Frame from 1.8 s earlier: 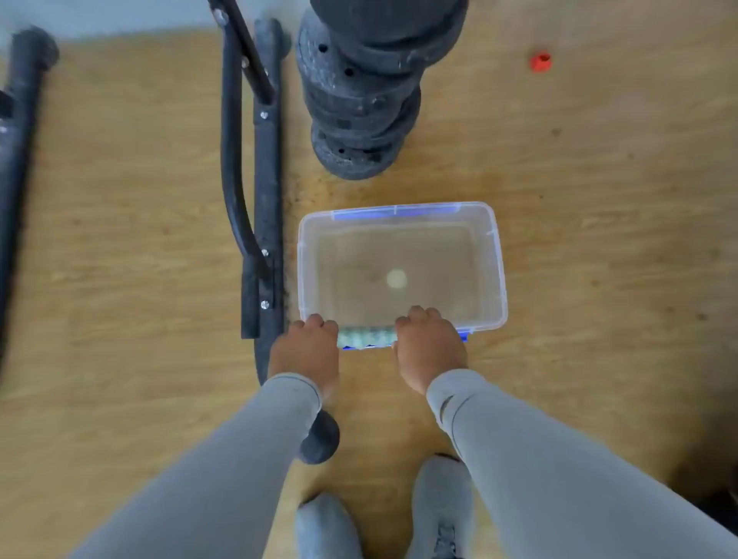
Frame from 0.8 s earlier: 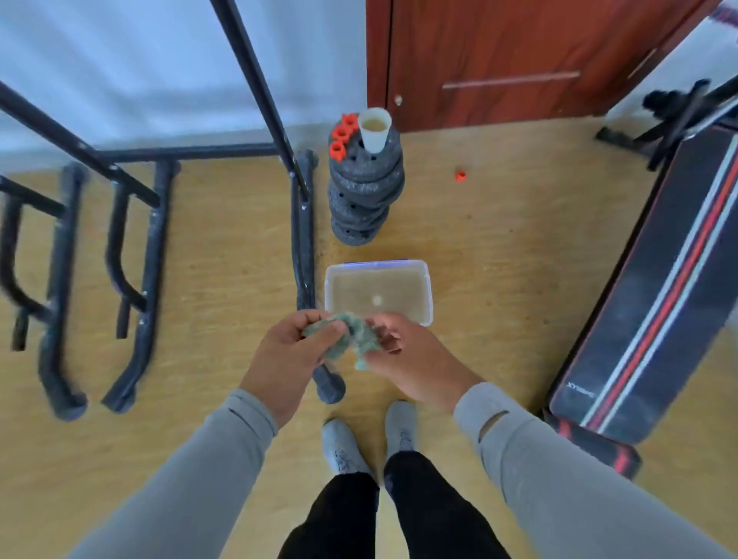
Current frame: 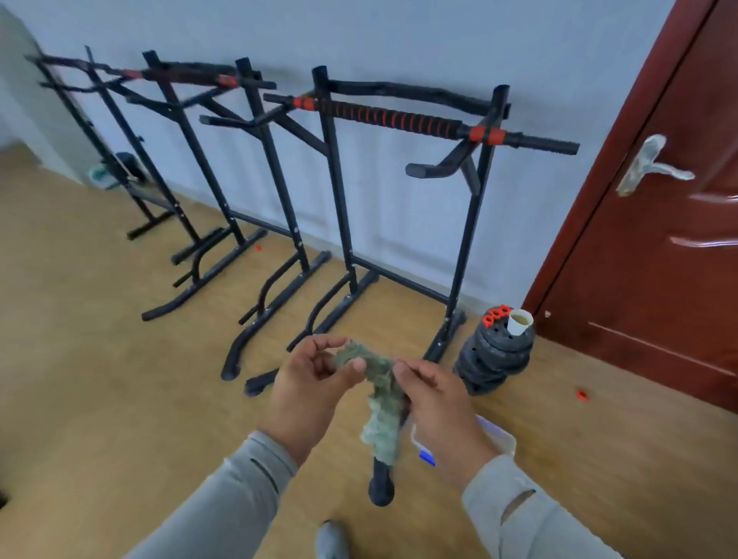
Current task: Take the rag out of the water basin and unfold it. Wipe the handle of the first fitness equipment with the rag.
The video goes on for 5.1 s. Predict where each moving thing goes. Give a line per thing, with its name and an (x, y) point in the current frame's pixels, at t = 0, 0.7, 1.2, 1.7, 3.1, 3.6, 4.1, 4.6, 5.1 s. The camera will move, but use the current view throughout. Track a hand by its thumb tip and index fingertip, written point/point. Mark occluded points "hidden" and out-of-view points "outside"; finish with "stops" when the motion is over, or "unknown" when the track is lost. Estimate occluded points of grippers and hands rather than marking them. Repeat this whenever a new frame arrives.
small green rag: (379, 398) (189, 346) (156, 323) (244, 237) (313, 125) (410, 85) (499, 108) (519, 101) (515, 138)
left hand: (367, 359)/(349, 342) (170, 341)/(156, 328) (127, 290)/(127, 274) (219, 216)/(229, 221) (314, 120)/(309, 110) (374, 64)/(381, 56) (434, 114)/(444, 102) (478, 113)/(482, 106) (503, 136)/(499, 135)
right hand: (395, 365)/(382, 367) (219, 336)/(207, 339) (181, 288)/(189, 262) (246, 218)/(254, 221) (325, 110)/(315, 125) (419, 65)/(414, 71) (517, 88)/(509, 90) (513, 113)/(518, 104) (514, 141)/(527, 129)

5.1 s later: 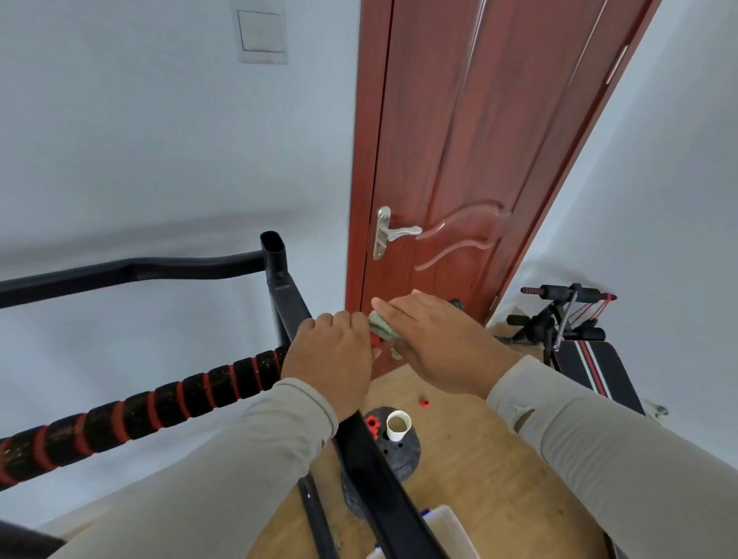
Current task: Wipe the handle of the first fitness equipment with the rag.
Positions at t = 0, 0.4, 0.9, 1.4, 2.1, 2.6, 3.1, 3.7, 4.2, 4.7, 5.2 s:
small green rag: (384, 327) (415, 318) (442, 308) (434, 305) (446, 308) (426, 316) (402, 324) (324, 339) (289, 369) (287, 363) (318, 351)
left hand: (378, 339)/(355, 331) (379, 339)/(358, 329) (381, 335)/(359, 331) (383, 336)/(361, 332) (381, 339)/(359, 332) (381, 337)/(359, 330) (323, 358)/(303, 305) (268, 382)/(261, 361) (267, 379)/(256, 361) (269, 381)/(257, 357) (198, 404)/(182, 392)
right hand: (398, 339)/(382, 304) (425, 325)/(411, 300) (462, 317)/(435, 291) (472, 324)/(436, 288) (480, 331)/(454, 290) (454, 328)/(421, 293) (417, 319)/(400, 307) (353, 359)/(321, 332) (303, 379)/(277, 340) (301, 367)/(284, 341) (330, 360)/(309, 335)

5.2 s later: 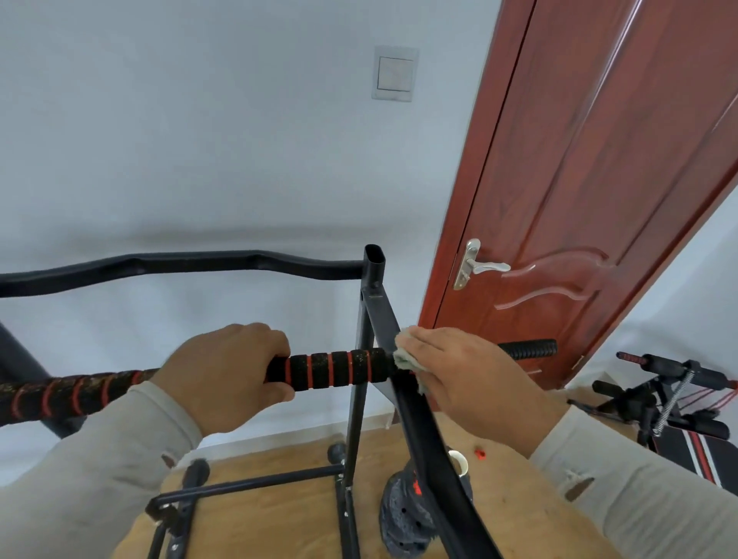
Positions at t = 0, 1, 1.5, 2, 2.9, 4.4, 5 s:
small green rag: (407, 360) (319, 366) (303, 348) (349, 354) (314, 354) (330, 346) (289, 358)
left hand: (302, 379)/(291, 365) (271, 381)/(275, 353) (258, 379)/(248, 364) (254, 382)/(249, 362) (218, 380)/(217, 365) (218, 382)/(218, 360) (216, 381)/(212, 365)
right hand: (418, 370)/(401, 343) (315, 369)/(317, 331) (317, 369)/(305, 344) (376, 364)/(366, 356) (342, 373)/(316, 375) (341, 361)/(333, 361) (315, 379)/(287, 358)

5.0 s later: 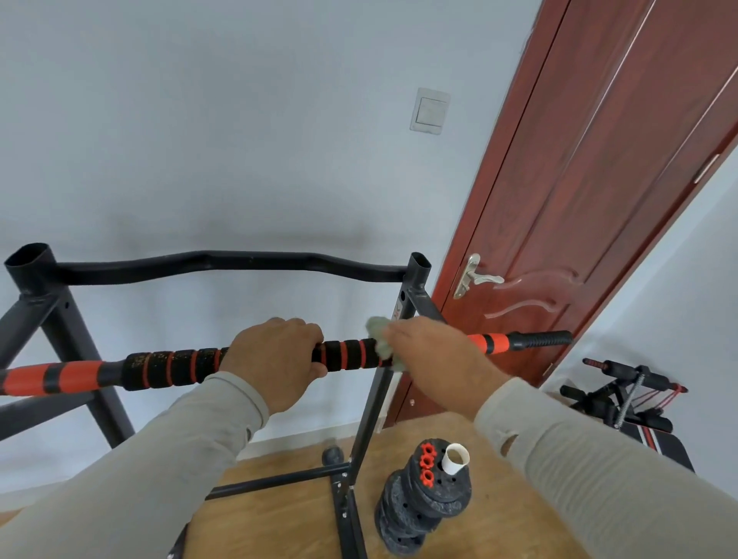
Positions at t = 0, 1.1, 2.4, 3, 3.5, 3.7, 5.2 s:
small green rag: (382, 339) (400, 342) (266, 359) (387, 333) (343, 341) (444, 331) (309, 352)
left hand: (330, 354)/(321, 343) (298, 362)/(288, 346) (246, 359)/(244, 352) (242, 361)/(243, 350) (241, 360)/(242, 351) (242, 359)/(244, 349) (213, 373)/(202, 358)
right hand: (405, 355)/(380, 338) (422, 350)/(406, 351) (279, 369)/(273, 350) (411, 352)/(396, 350) (370, 353)/(345, 351) (465, 342)/(447, 343) (290, 354)/(313, 344)

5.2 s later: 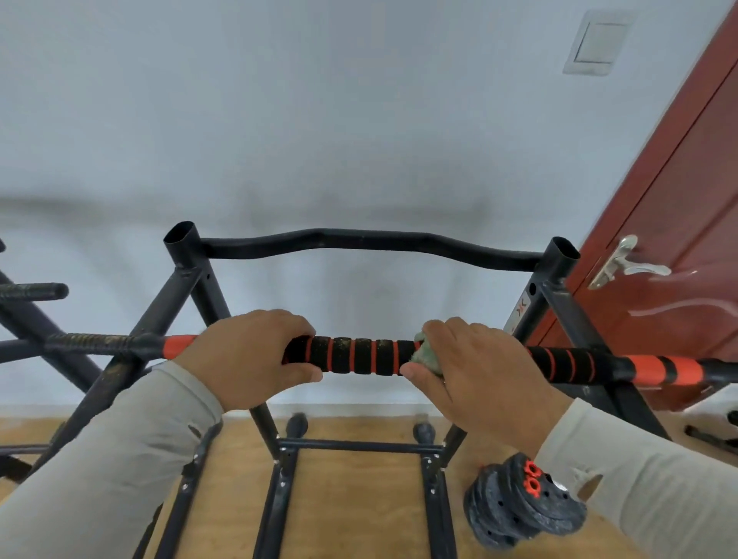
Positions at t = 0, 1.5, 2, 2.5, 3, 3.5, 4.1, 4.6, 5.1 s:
small green rag: (426, 355) (378, 338) (349, 333) (277, 336) (242, 336) (370, 327) (268, 335) (350, 334) (428, 334)
left hand: (326, 366)/(316, 347) (275, 363)/(272, 343) (215, 358)/(212, 347) (215, 357)/(210, 347) (234, 356)/(221, 354) (230, 357)/(220, 353) (240, 350)/(242, 348) (239, 348)/(233, 352) (237, 350)/(240, 346)
right hand: (405, 358)/(429, 344) (407, 353)/(383, 322) (349, 350)/(346, 343) (306, 365)/(279, 332) (254, 356)/(249, 348) (395, 356)/(367, 341) (303, 365)/(268, 323) (275, 359)/(261, 358) (476, 388)/(451, 365)

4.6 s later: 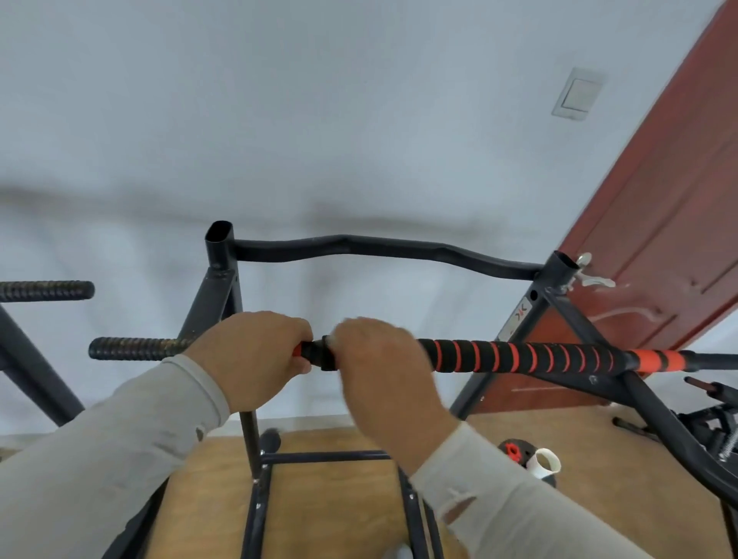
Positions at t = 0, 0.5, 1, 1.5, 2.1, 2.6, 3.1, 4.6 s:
small green rag: (420, 332) (483, 331) (329, 319) (498, 329) (400, 337) (592, 328) (394, 335) (335, 351)
left hand: (314, 348)/(307, 352) (311, 349)/(310, 346) (311, 346)/(306, 352) (314, 350)/(308, 350) (379, 357)/(376, 327) (394, 357)/(391, 347) (376, 362)/(375, 334) (111, 347)/(103, 312)
right hand: (355, 357)/(339, 356) (531, 377)/(509, 358) (321, 372)/(306, 350) (533, 357)/(524, 353) (421, 363)/(399, 326) (630, 344)/(623, 350) (409, 334)/(392, 340) (329, 333)/(330, 349)

